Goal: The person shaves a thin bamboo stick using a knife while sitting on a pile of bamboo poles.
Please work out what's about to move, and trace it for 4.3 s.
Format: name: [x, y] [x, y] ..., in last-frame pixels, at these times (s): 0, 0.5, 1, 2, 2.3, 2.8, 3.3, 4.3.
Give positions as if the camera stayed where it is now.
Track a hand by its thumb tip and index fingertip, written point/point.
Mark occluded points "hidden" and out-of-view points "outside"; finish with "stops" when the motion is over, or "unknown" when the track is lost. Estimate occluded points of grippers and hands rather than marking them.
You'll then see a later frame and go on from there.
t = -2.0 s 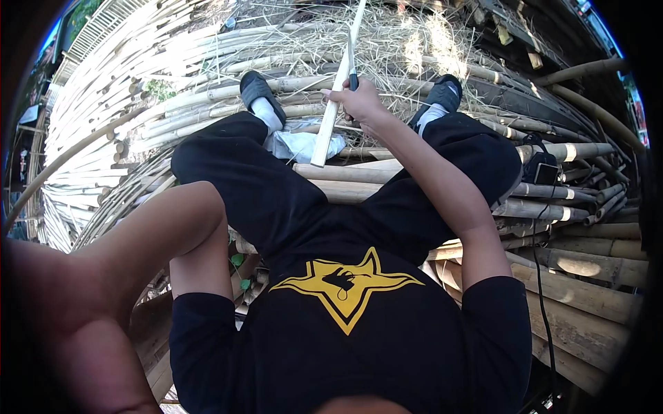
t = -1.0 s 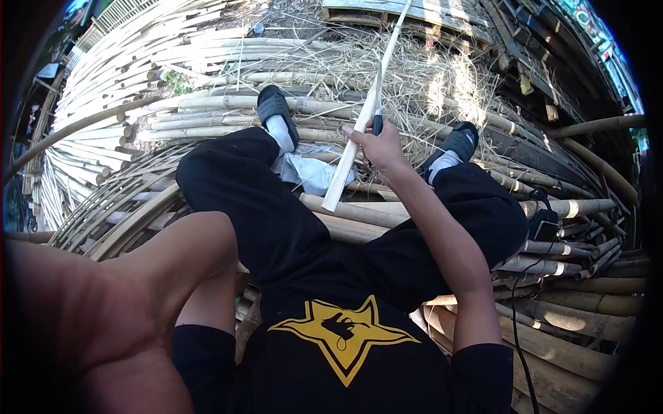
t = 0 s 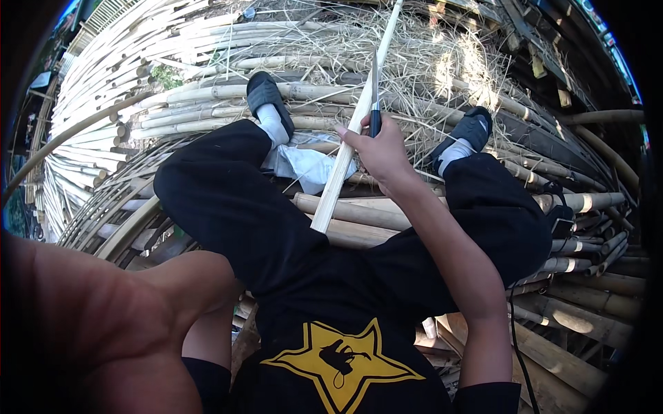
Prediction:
long thin pale bamboo strip: [366, 98] [378, 102] [376, 101] [368, 99] [366, 101] [358, 98] [357, 116] [363, 91]
knife with dark handle: [375, 96] [387, 107] [385, 109] [372, 147] [372, 149] [421, 106] [382, 145] [424, 81]
right hand: [342, 133]/[363, 132] [354, 141]/[372, 140] [362, 133]/[374, 139] [383, 159]/[396, 162] [381, 158]/[392, 161] [414, 109]/[427, 119] [391, 151]/[396, 151] [427, 96]/[441, 103]

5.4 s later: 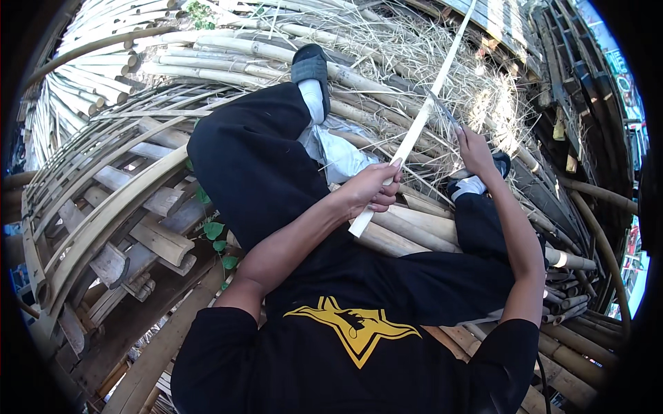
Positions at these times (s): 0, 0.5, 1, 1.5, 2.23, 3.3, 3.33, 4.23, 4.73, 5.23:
long thin pale bamboo strip: [425, 112] [425, 119] [421, 115] [415, 115] [417, 112] [417, 113] [416, 113] [420, 116] [417, 120] [403, 128]
knife with dark handle: [446, 113] [436, 129] [432, 129] [434, 121] [404, 135] [440, 114] [438, 113] [436, 112] [434, 120] [412, 148]
left hand: [398, 165]/[396, 180] [400, 165]/[398, 181] [397, 163]/[394, 178] [396, 165]/[394, 178] [396, 166]/[392, 181] [396, 167]/[391, 184] [395, 166]/[390, 183] [396, 170]/[393, 186] [396, 154]/[399, 188] [400, 144]/[399, 154]
right hand: [458, 128]/[461, 137] [445, 140]/[447, 145] [439, 141]/[446, 151] [445, 130]/[454, 137] [424, 144]/[431, 149] [449, 120]/[454, 131] [446, 123]/[451, 134] [439, 126]/[444, 129] [443, 129]/[452, 142] [425, 153]/[436, 160]

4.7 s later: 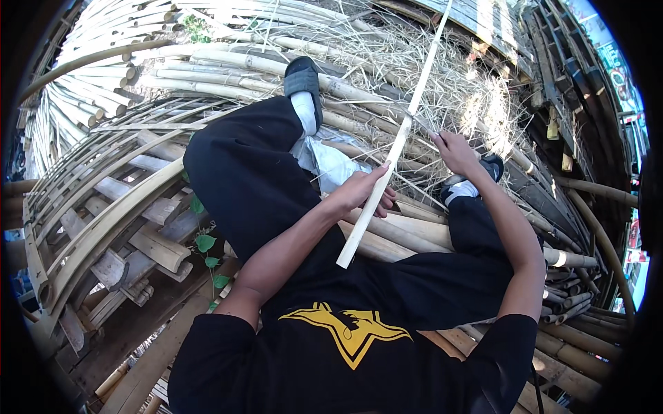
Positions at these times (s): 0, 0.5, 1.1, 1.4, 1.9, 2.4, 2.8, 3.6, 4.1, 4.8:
long thin pale bamboo strip: [405, 128] [392, 137] [388, 140] [391, 138] [391, 135] [395, 141] [394, 141] [392, 154] [394, 154] [411, 154]
knife with dark handle: [424, 127] [403, 157] [407, 140] [406, 137] [405, 134] [396, 134] [397, 138] [504, 108] [425, 114] [465, 100]
left hand: [385, 163]/[391, 196] [390, 153]/[390, 164] [395, 151]/[394, 160] [398, 146]/[396, 158] [400, 142]/[395, 153] [399, 146]/[398, 160] [396, 149]/[396, 161] [393, 171]/[387, 186] [397, 170]/[387, 183] [403, 181]/[394, 192]
right hand: [433, 136]/[443, 148] [416, 160]/[427, 168] [417, 157]/[430, 159] [415, 153]/[425, 156] [418, 147]/[428, 150] [417, 148]/[423, 146] [416, 154]/[424, 154] [505, 120]/[510, 124] [442, 129]/[454, 135] [482, 116]/[486, 118]

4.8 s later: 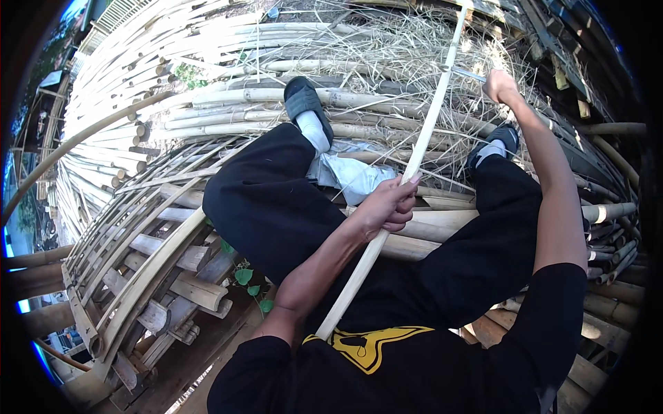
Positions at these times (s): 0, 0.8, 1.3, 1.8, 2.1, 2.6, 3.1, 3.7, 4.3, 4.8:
long thin pale bamboo strip: [421, 148] [420, 132] [423, 138] [433, 127] [427, 126] [416, 127] [401, 128] [405, 126] [407, 123] [409, 117]
knife with dark handle: [466, 73] [435, 105] [461, 69] [522, 56] [464, 60] [461, 68] [416, 101] [417, 107] [425, 93] [433, 84]
left hand: [419, 177]/[412, 191] [411, 173]/[401, 194] [411, 187]/[406, 204] [410, 190]/[402, 210] [407, 192]/[400, 211] [413, 149]/[396, 145] [404, 137]/[405, 149] stops
right hand: [487, 85]/[492, 87] [453, 113]/[463, 112] [481, 82]/[486, 84] [510, 61]/[518, 75] [450, 65]/[463, 79] [439, 71]/[447, 82] [409, 104]/[415, 117] [426, 117]/[439, 121] [444, 97]/[449, 95] [450, 84]/[454, 79]

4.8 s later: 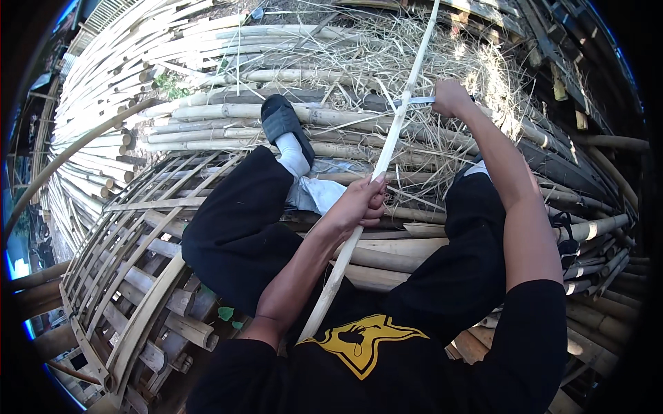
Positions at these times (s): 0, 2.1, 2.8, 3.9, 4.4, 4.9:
long thin pale bamboo strip: [387, 153] [376, 151] [374, 154] [374, 149] stops
knife with dark handle: [420, 100] [406, 104] [391, 118] [417, 91] [417, 87] [474, 64]
left hand: [383, 175]/[382, 190] [377, 168]/[375, 183] [373, 171]/[371, 186] [374, 166]/[371, 180] [378, 163]/[375, 179] [374, 170]/[371, 185]
right hand: [439, 102]/[443, 95] [417, 114]/[424, 131] [403, 122]/[411, 141] [428, 100]/[437, 104] [432, 97]/[443, 101] [475, 74]/[481, 86]

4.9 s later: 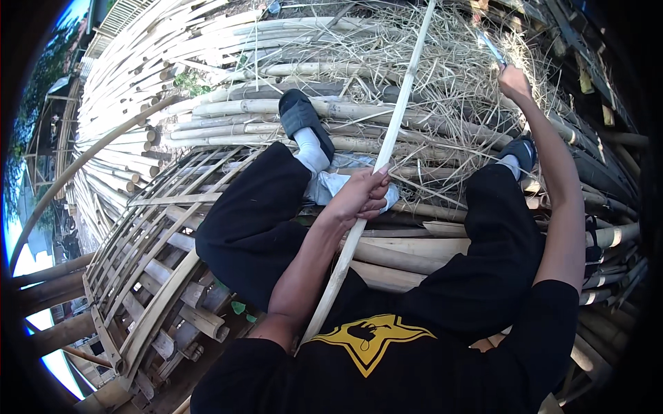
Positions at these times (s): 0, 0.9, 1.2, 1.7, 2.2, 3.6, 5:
knife with dark handle: [494, 52] [428, 84] [401, 114] [396, 118] [415, 95] [406, 93] [386, 134]
left hand: [388, 168]/[385, 183] [386, 169]/[385, 185] [383, 180]/[379, 195] [385, 173]/[383, 191] [390, 171]/[385, 189] [381, 173]/[378, 190] [383, 166]/[381, 186]
right hand: [496, 63]/[503, 75] [440, 92]/[449, 101] [424, 119]/[432, 116] [416, 130]/[425, 127] [432, 103]/[441, 109] [425, 105]/[432, 110] [417, 130]/[424, 128]

